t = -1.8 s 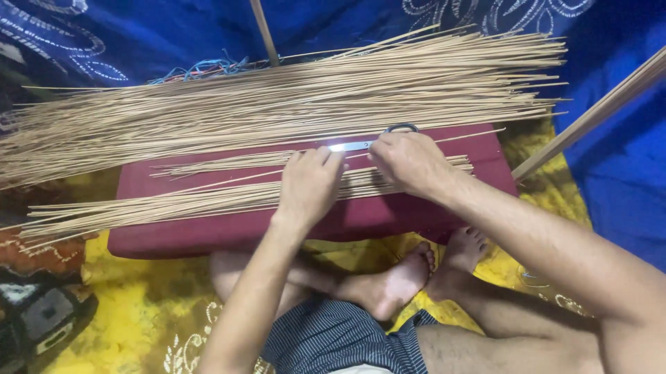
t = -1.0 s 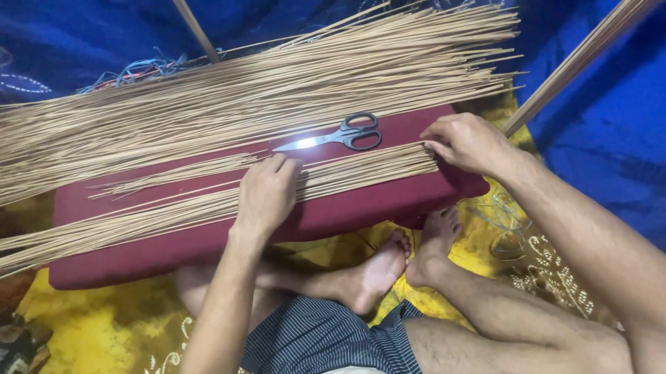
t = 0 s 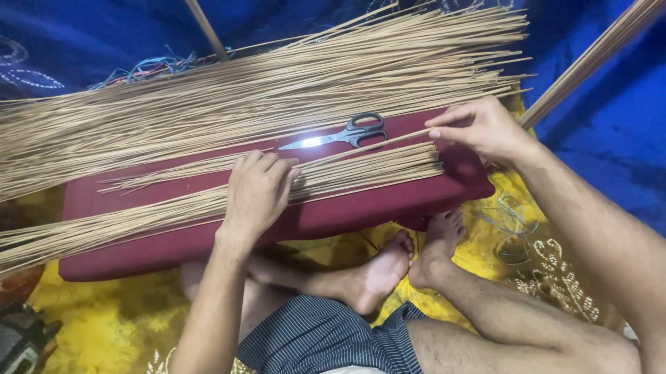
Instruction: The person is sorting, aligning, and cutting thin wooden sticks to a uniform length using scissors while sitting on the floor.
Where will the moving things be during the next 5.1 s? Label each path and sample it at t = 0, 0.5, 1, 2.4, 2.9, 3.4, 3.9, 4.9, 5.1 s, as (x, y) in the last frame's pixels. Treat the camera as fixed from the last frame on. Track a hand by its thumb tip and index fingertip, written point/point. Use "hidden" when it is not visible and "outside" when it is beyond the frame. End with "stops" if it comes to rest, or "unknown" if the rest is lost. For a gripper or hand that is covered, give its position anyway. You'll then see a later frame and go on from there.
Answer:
thin wooden stick: (234, 185) (239, 175) (242, 177) (310, 169) (346, 166) (384, 181) (396, 199) (403, 202) (397, 200)
thin wooden stick: (234, 188) (239, 177) (242, 179) (316, 170) (351, 167) (387, 184) (397, 203) (404, 205) (397, 203)
left hand: (294, 169)/(295, 165) (284, 159)/(286, 162) (284, 165)/(290, 167) (306, 169)/(307, 165) (280, 173)/(278, 163) (264, 176)/(264, 167) (296, 184)/(289, 180) (215, 159)/(201, 140) (206, 165)/(152, 155)
right hand: (436, 140)/(431, 129) (428, 109)/(435, 89) (430, 112)/(437, 91) (351, 170)/(354, 172) (368, 172)/(365, 173) (357, 178)/(351, 182) (333, 193)/(325, 194) (325, 188)/(321, 192) (328, 181)/(319, 183)

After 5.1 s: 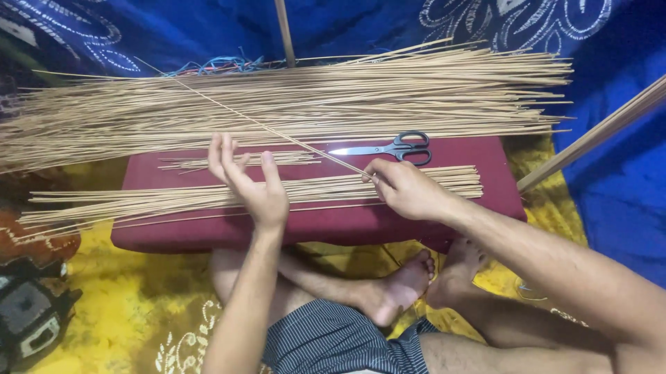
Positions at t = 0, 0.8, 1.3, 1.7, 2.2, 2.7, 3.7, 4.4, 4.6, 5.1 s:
black-handled scissors: (388, 149) (388, 149) (388, 152) (380, 149) (319, 157) (319, 161) (325, 160) (359, 137) (381, 138) (388, 134)
thin wooden stick: (442, 208) (399, 210) (402, 224) (387, 227) (379, 228) (376, 230) (378, 233) (384, 233) (384, 229) (382, 191)
thin wooden stick: (442, 211) (404, 199) (402, 226) (387, 228) (379, 229) (376, 231) (378, 234) (384, 234) (384, 230) (382, 192)
left hand: (269, 150)/(226, 133) (278, 154)/(275, 141) (277, 161)/(276, 149) (278, 168)/(278, 151) (286, 172)/(289, 158) (297, 177)/(305, 167) (311, 181)/(318, 171) (307, 179)/(312, 163) (301, 176)/(306, 160) (272, 148)/(270, 131)
right hand: (378, 181)/(368, 182) (383, 168)/(376, 168) (415, 161)/(412, 151) (398, 172)/(405, 155) (337, 188)/(361, 164) (335, 183)/(365, 167) (347, 169)/(360, 157) (370, 162)/(388, 141) (396, 158)/(405, 136) (355, 163)/(368, 180)

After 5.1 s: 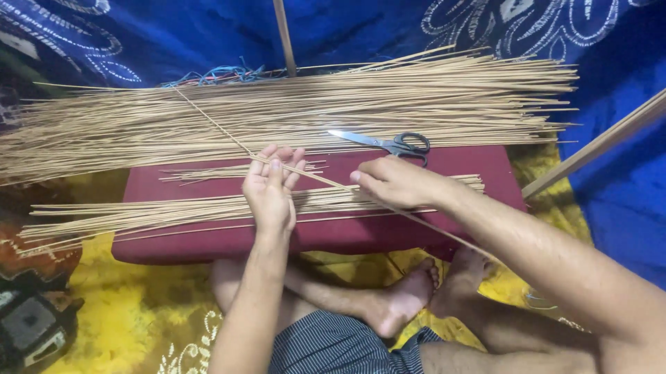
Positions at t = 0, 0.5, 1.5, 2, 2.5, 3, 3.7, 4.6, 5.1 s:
thin wooden stick: (385, 205) (430, 175) (379, 166) (291, 176) (289, 178) (297, 184) stops
thin wooden stick: (385, 206) (430, 176) (379, 168) (291, 178) (288, 180) (297, 187) stops
left hand: (274, 161)/(272, 145) (209, 163)/(198, 153) (353, 180)/(338, 168) (312, 175)/(307, 175) (354, 173)/(354, 171) (378, 177)/(376, 177) (381, 185)/(387, 176) (370, 189)/(384, 185) (374, 195)/(383, 183)
right hand: (357, 177)/(370, 194) (391, 176)/(385, 185) (395, 169)/(397, 171) (436, 164)/(437, 164) (440, 165)/(442, 170) (484, 172)/(480, 166) (488, 177)/(484, 170) (483, 183)/(482, 175) (485, 184)/(484, 178)

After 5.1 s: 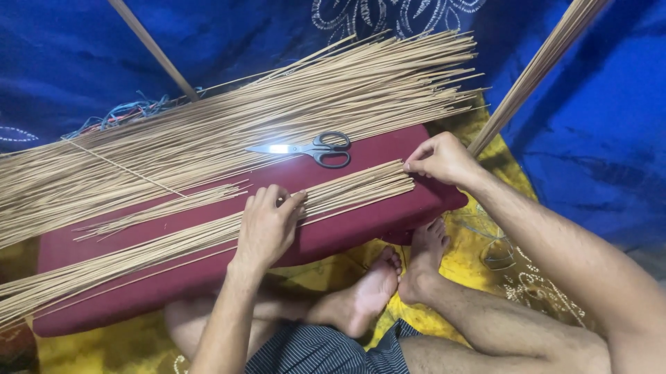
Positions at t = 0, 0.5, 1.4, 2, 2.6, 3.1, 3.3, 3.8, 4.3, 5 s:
black-handled scissors: (308, 150) (308, 150) (308, 150) (308, 150) (308, 150) (309, 152) (310, 163) (314, 174) (320, 166) (320, 166)
short wooden stick offcut: (125, 168) (125, 168) (125, 168) (113, 178) (183, 208) hidden hidden hidden hidden hidden
left hand: (298, 210)/(304, 196) (301, 211)/(302, 195) (142, 232)/(145, 225) (144, 239)/(144, 233) (182, 223)/(180, 213) (204, 210)/(208, 201) (202, 210)/(206, 199) (224, 187)/(228, 177) (233, 176)/(235, 170) (232, 170)/(234, 171)
right hand: (409, 171)/(408, 164) (414, 165)/(410, 162) (230, 189)/(235, 183) (186, 200)/(197, 199) (253, 184)/(262, 178) (306, 157)/(305, 149) (310, 170)/(308, 158) (313, 180)/(311, 170) (291, 160)/(294, 150) (290, 151)/(292, 148)

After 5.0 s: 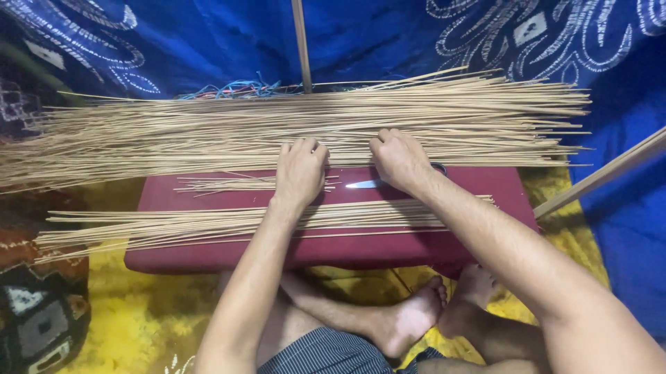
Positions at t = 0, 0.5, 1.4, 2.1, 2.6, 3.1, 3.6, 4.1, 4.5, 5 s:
thin wooden stick: hidden hidden hidden hidden (304, 203) (309, 191) (303, 201) (314, 202) (338, 182) (394, 184)
long thin wooden stick: (312, 149) (312, 169) (298, 198) (303, 196) (297, 200) (299, 192) (293, 202) (299, 204) (303, 186) (357, 187)
left hand: (321, 158)/(323, 160) (303, 179)/(310, 175) (390, 203)/(388, 193) (402, 194)/(403, 194) (401, 209)/(399, 200) (385, 180)/(389, 176) (374, 181)/(377, 183) (387, 192)/(389, 196) (341, 182)/(342, 177) (364, 187)/(360, 183)
right hand: (377, 155)/(380, 152) (405, 172)/(405, 170) (437, 196)/(438, 194) (487, 196)/(487, 194) (480, 200)/(482, 197) (491, 161)/(495, 147) (480, 153)/(489, 135) (417, 188)/(408, 167) (470, 183)/(453, 172) (428, 195)/(420, 188)

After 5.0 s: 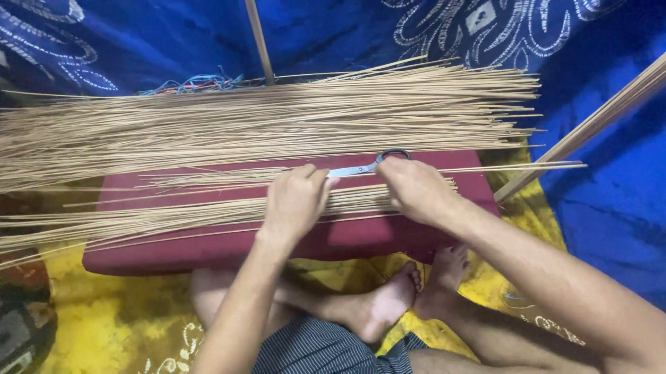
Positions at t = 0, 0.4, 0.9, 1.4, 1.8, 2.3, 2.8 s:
thin wooden stick: (359, 176) (431, 193) (433, 207) (395, 212) (391, 215) (381, 223) (393, 232)
long thin wooden stick: (323, 180) (364, 186) (357, 185) (316, 181) (318, 181) (305, 188) (286, 193)
left hand: (329, 179)/(325, 175) (329, 185)/(328, 184) (285, 167)/(273, 150) (268, 157)/(274, 145) (289, 165)/(295, 151) (279, 173)/(277, 163) (277, 184)/(271, 169)
right hand: (393, 184)/(385, 179) (369, 191)/(365, 192) (375, 192)/(372, 195) (374, 203)/(367, 213) (353, 198)/(347, 205) (397, 171)/(394, 162) (402, 176)/(401, 162)

